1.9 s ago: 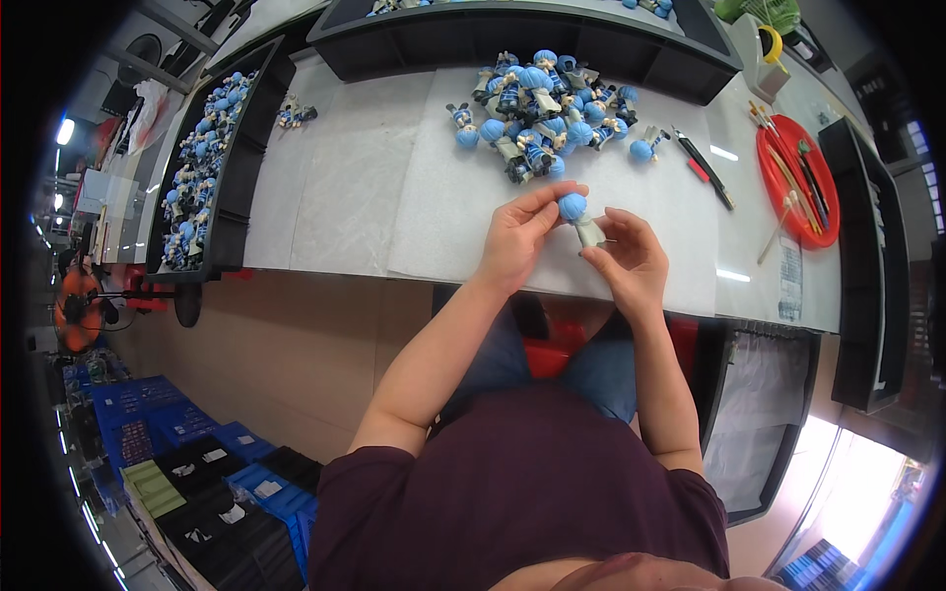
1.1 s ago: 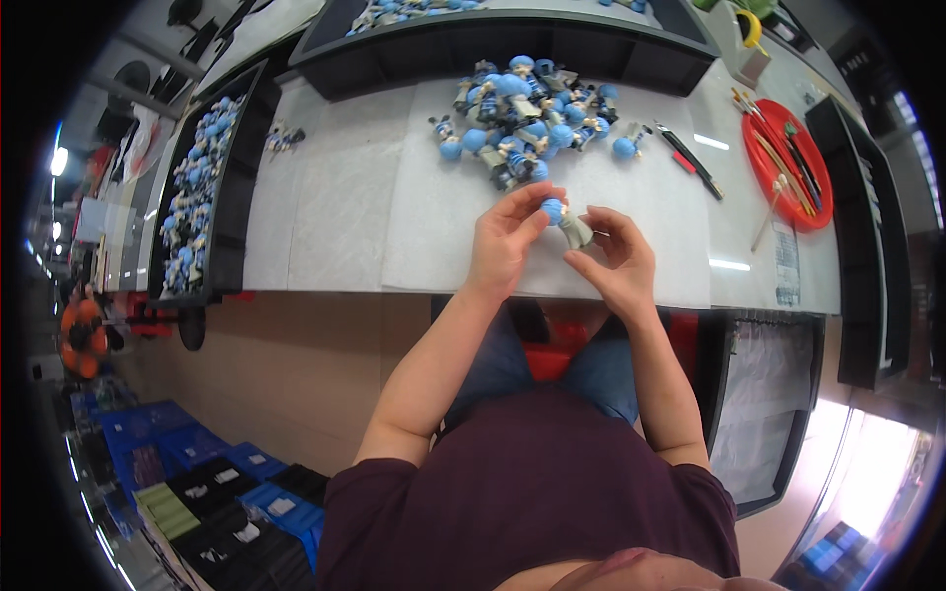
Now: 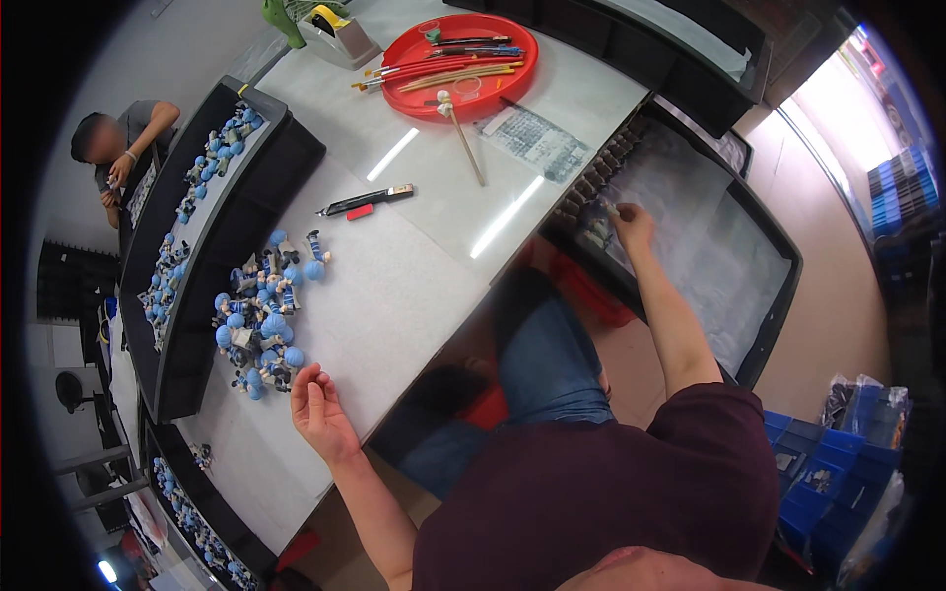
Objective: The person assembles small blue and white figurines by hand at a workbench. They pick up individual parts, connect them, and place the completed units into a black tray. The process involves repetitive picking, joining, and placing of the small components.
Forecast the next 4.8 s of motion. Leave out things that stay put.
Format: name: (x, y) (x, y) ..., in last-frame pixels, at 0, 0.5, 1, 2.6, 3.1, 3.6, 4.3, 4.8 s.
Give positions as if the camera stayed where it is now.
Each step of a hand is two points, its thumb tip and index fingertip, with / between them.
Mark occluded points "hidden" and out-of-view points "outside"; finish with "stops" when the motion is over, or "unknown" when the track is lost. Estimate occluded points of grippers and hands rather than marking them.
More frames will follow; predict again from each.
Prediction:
left hand: (310, 385)/(306, 370) (311, 383)/(307, 367) (328, 373)/(320, 359) unknown
right hand: (612, 216)/(620, 207) (609, 220)/(615, 213) (634, 193)/(646, 182) (368, 326)/(350, 299) (361, 328)/(342, 304) (361, 331)/(345, 307) (358, 315)/(346, 296) (358, 302)/(348, 287)

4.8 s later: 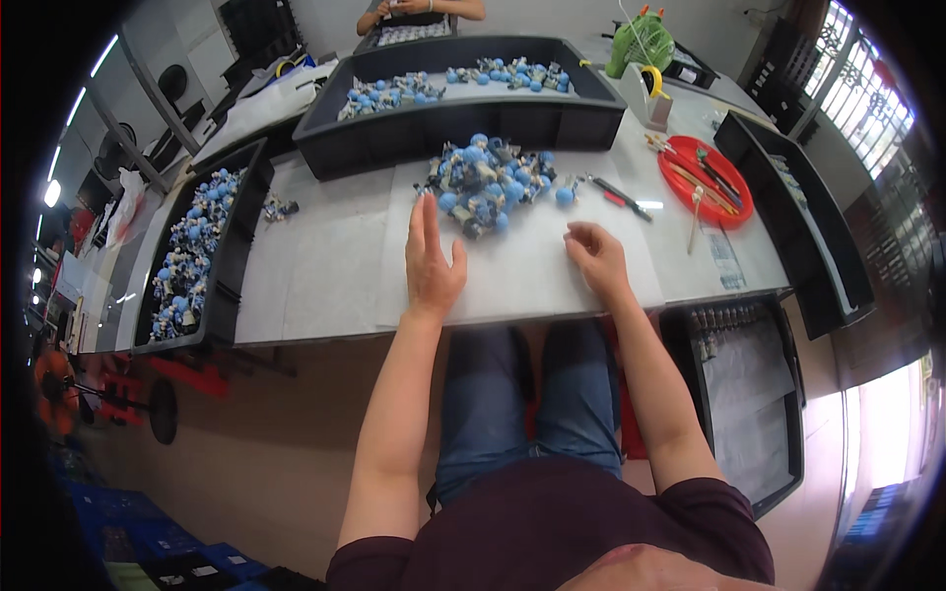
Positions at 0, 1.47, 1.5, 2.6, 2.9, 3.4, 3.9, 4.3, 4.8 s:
blue-haired figurine: (423, 192) (418, 200) (409, 197) (523, 254) stops
left hand: (458, 241)/(437, 199) (426, 206)/(411, 195) (421, 205)/(406, 195) (505, 232)/(514, 221) (507, 234)/(513, 221) (506, 233)/(515, 222) (505, 231)/(513, 223) (511, 244)/(510, 221) (509, 246)/(509, 219)
right hand: (570, 240)/(569, 226) (569, 239)/(566, 230) (569, 240)/(566, 230) (546, 253)/(536, 246) (539, 262)/(532, 246) (540, 262)/(535, 244) (541, 261)/(542, 235) stops

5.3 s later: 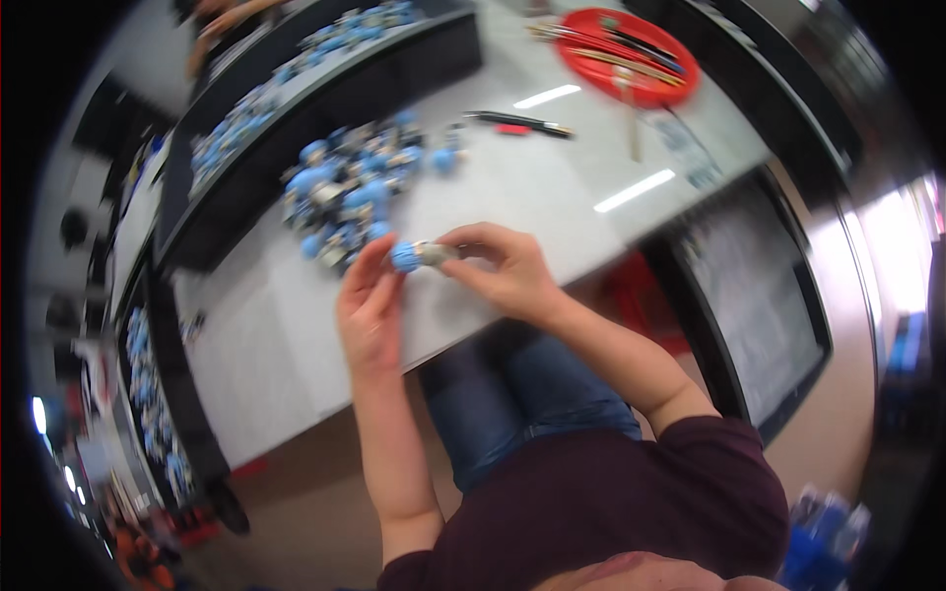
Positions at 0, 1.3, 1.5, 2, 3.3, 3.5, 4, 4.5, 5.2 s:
blue-haired figurine: (418, 256) (709, 240) hidden hidden hidden hidden hidden hidden hidden
blue-haired figurine: (448, 152) (448, 152) (448, 152) (446, 155) (416, 274) (416, 274) (386, 286) (144, 393) hidden
left hand: (388, 274)/(379, 241) (395, 272)/(396, 250) (429, 276)/(431, 254) (454, 282)/(454, 262) (383, 267)/(394, 242) (382, 267)/(393, 241) (356, 280)/(357, 251) (151, 394)/(136, 389) (207, 311)/(186, 302)
right hand: (457, 265)/(451, 237) (713, 234)/(719, 230) (736, 200)/(746, 187) (461, 164)/(424, 139) (440, 297)/(426, 254) (440, 297)/(428, 253) (450, 280)/(436, 241) (449, 274)/(440, 244) (448, 280)/(438, 249)

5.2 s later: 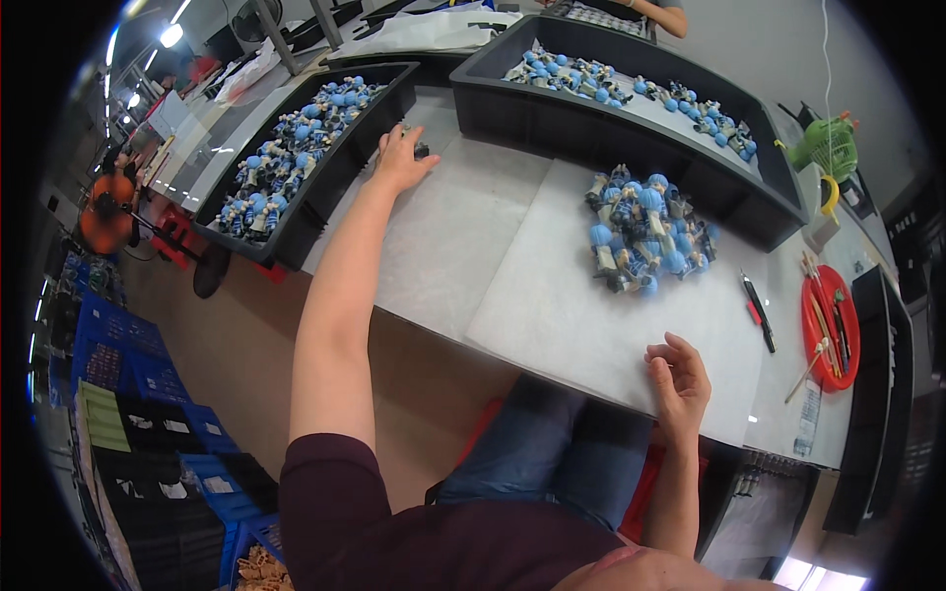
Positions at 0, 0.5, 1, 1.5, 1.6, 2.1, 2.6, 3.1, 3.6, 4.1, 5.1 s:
blue-haired figurine: (652, 211) (652, 211) (657, 209) (656, 337) (653, 337) (648, 339) (646, 341) (644, 340) (647, 341) (649, 336) (653, 345)
left hand: (428, 155)/(419, 129) (500, 143)/(499, 116) (642, 209)/(667, 196) (645, 317)/(659, 308) (641, 321)/(656, 310) (638, 320)/(650, 312) (636, 323)/(649, 309) (635, 317)/(647, 310) (638, 325)/(649, 310) (633, 316)/(650, 308) (636, 335)/(645, 314)
right hand: (655, 361)/(667, 336) (651, 365)/(660, 342) (652, 357)/(660, 333) (652, 360)/(660, 339) (649, 360)/(657, 339) (636, 370)/(650, 343) (632, 375)/(648, 343) (631, 379)/(651, 343) (639, 371)/(652, 340) (643, 369)/(659, 341) (650, 370)/(673, 339)

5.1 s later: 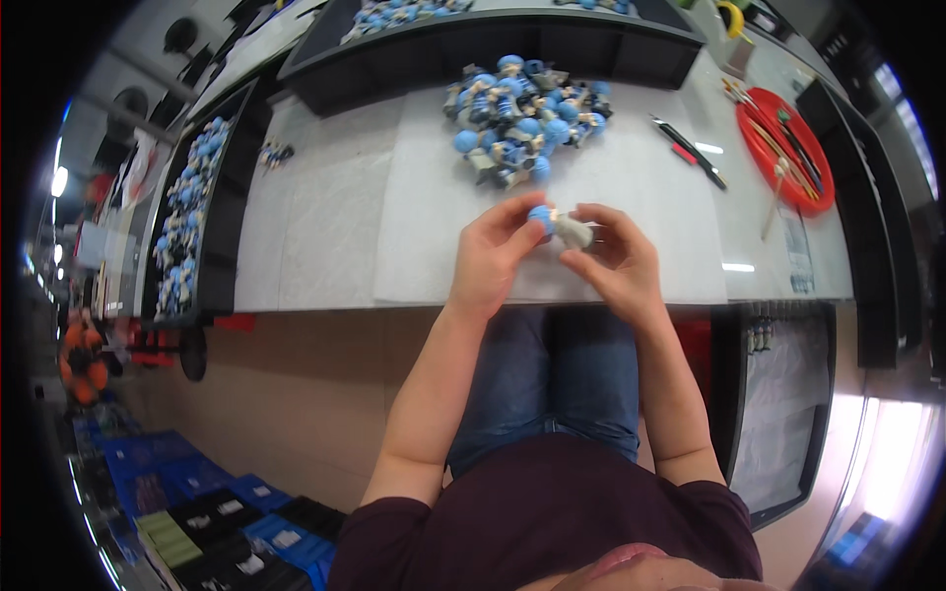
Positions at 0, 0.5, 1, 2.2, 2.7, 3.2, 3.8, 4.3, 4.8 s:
small red block: (683, 154) (683, 154) (683, 154) (648, 179) (614, 205) (620, 195) (604, 194) (601, 200) (596, 198)
left hand: (533, 224)/(536, 198) (529, 228)/(527, 198) (535, 233)/(532, 199) (547, 234)/(553, 205) (553, 237)/(557, 211) (562, 254)/(563, 221) (565, 258)/(568, 227) unknown
right hand: (566, 254)/(580, 210) (562, 254)/(570, 218) (601, 219)/(605, 186) (659, 169)/(643, 166) (616, 208)/(608, 196) (608, 204)/(609, 181) (593, 205)/(612, 183) (591, 206)/(608, 186) (592, 207)/(610, 191)

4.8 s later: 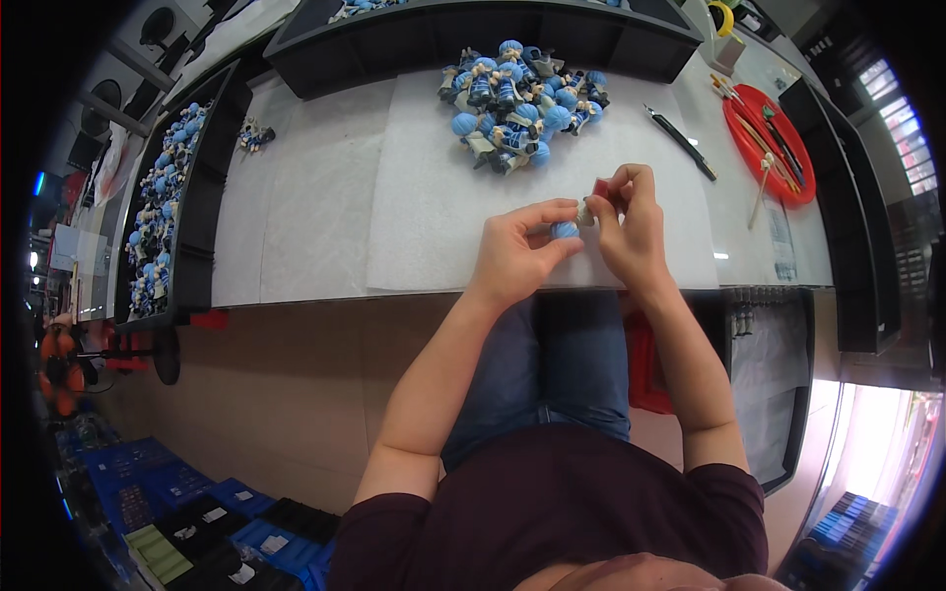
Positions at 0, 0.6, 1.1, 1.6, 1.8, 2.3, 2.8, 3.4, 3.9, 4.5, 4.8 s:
blue-haired figurine: (575, 223) (574, 223) (787, 283) (749, 324) (743, 321) hidden hidden hidden hidden hidden hidden
small red block: (600, 188) (641, 165) (635, 171) stops
blue-haired figurine: (554, 123) (554, 123) (554, 123) (554, 123) (554, 123) (554, 123) (560, 118) (565, 223) (558, 210) stops
left hand: (573, 246)/(576, 214) (566, 245)/(574, 211) (559, 252)/(555, 203) (542, 241)/(541, 200) (546, 241)/(549, 202) (563, 246)/(576, 218) (560, 213)/(576, 233) (550, 209)/(562, 185) (538, 200)/(544, 177) stops
right hand: (598, 196)/(618, 182) (646, 163)/(653, 142) (790, 297)/(798, 290) (753, 324)/(755, 329) (747, 323)/(747, 329) (786, 269)/(798, 264) (568, 122)/(557, 96) (593, 212)/(582, 181) (578, 236)/(573, 206) (569, 246)/(571, 204) (568, 247)/(572, 205)

